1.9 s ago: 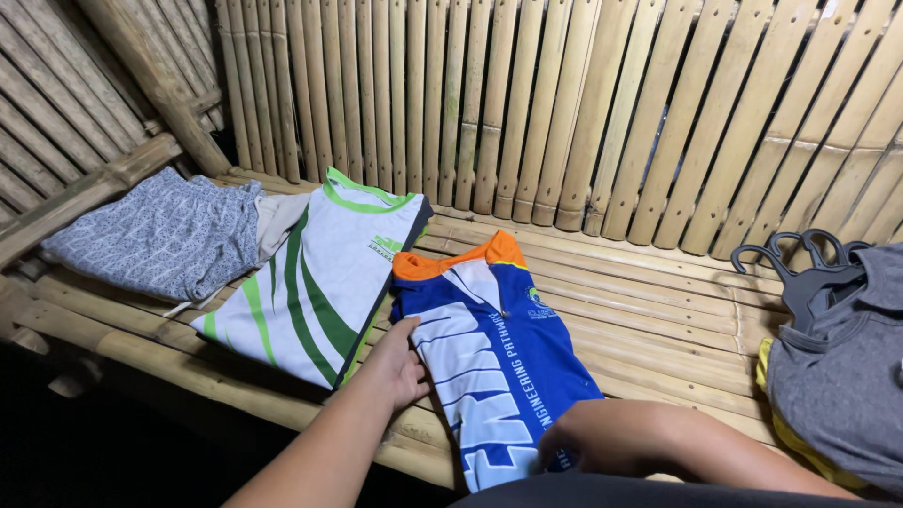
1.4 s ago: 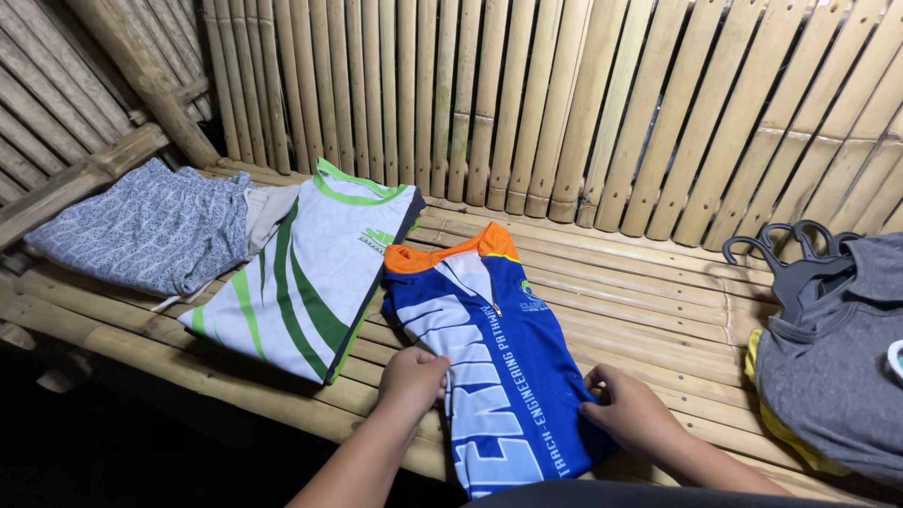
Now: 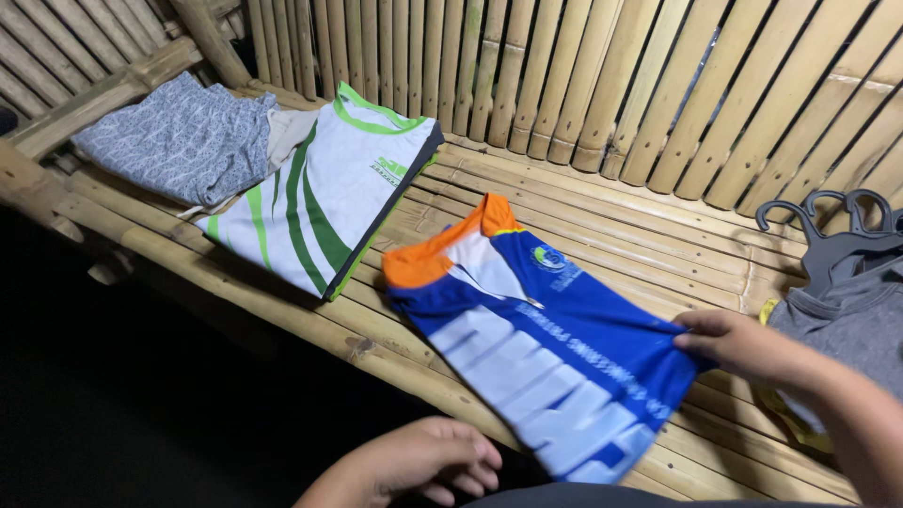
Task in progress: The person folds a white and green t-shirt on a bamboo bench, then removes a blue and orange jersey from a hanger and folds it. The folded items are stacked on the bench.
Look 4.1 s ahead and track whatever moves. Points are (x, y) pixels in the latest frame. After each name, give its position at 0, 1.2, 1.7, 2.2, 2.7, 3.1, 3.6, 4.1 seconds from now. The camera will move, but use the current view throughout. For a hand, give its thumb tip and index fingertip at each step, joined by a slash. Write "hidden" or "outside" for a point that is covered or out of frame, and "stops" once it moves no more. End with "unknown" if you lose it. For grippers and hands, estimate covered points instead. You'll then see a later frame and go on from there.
blue and orange jersey: (543, 346) (534, 343) (534, 340) (546, 337) (546, 335) (548, 335) (542, 346) (410, 283)
left hand: (479, 446)/(490, 461) (494, 247)/(483, 256) (538, 324)/(529, 306) (550, 306)/(537, 306) (478, 267)/(466, 268) (482, 258)/(444, 238) (472, 306)/(476, 285) (339, 218)/(364, 212)
right hand: (671, 339)/(660, 341) (540, 334)/(557, 339) (549, 315)/(556, 326) (555, 330)/(567, 324) (560, 333)/(579, 334) (626, 372)/(672, 343) (646, 373)/(612, 381) (535, 304)/(516, 315)

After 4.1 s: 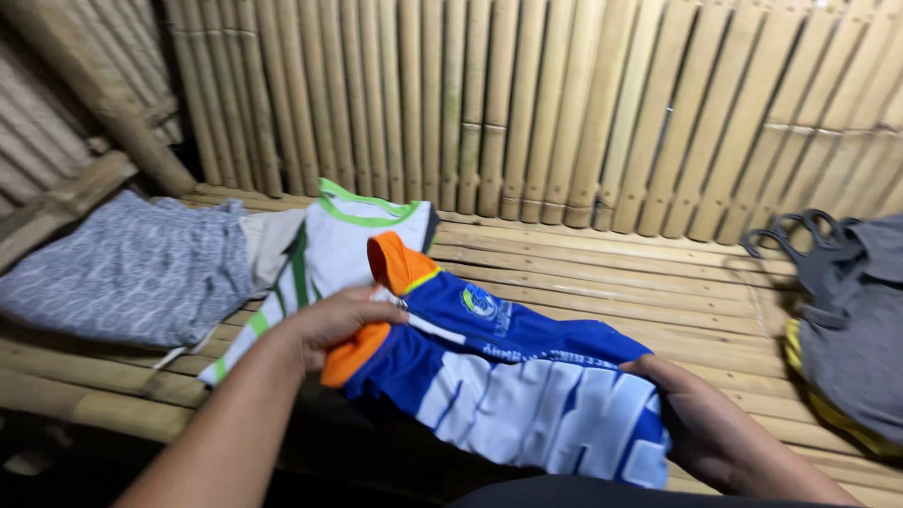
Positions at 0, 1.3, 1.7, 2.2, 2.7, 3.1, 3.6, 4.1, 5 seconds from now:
blue and orange jersey: (501, 374) (303, 292) (301, 286) (301, 286) (301, 286) (301, 286) (301, 286) (301, 286) hidden
left hand: (405, 319)/(420, 304) (238, 328)/(226, 331) (215, 328)/(198, 315) (436, 322)/(433, 296) (716, 394)/(710, 358) outside outside outside outside/(878, 318)
right hand: (630, 365)/(609, 380) (344, 327)/(348, 338) (388, 360)/(387, 373) (504, 395)/(500, 412) (818, 426)/(806, 436) outside outside outside outside

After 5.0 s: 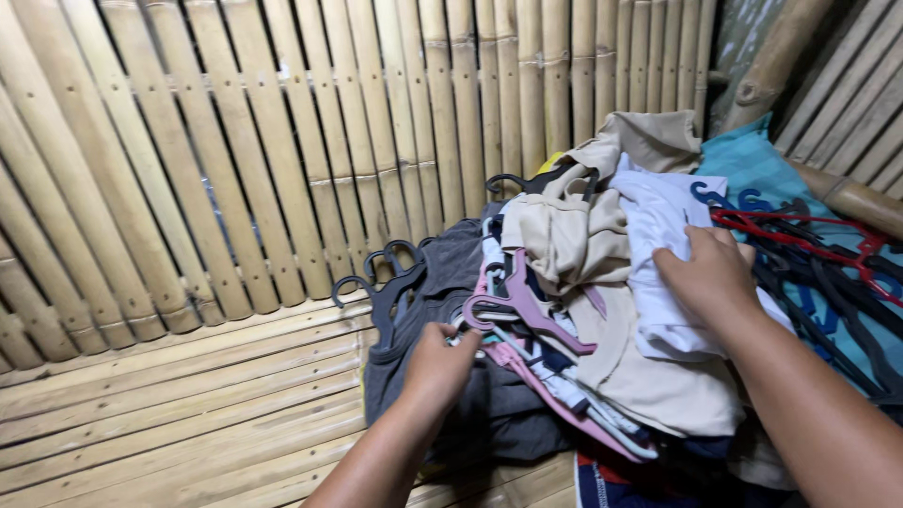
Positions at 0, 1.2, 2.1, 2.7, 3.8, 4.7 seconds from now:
white shirt: (684, 261) (760, 270) hidden hidden hidden hidden
navy and white garments on hangers: (543, 346) (582, 304) (667, 240) (739, 408) hidden hidden
pink and white garments on hangers: (529, 374) (529, 374) (578, 339) (687, 250) (768, 244) (768, 244)
gray shirt on black hanger: (444, 339) (444, 339) (444, 339) (444, 339) (689, 218) hidden
yellow and red shirts on black hangers: (328, 450) (328, 450) (328, 450) (328, 450) (641, 327) (639, 293)
left hand: (476, 333)/(453, 337) (551, 342)/(556, 355) (542, 365)/(540, 374) (457, 316)/(448, 316) (442, 351)/(412, 335) (776, 335)/(671, 285)
right hand: (654, 253)/(683, 224) (617, 393)/(600, 336) (696, 304)/(712, 260) (748, 256)/(780, 206) (743, 257)/(725, 257) (692, 262)/(675, 241)

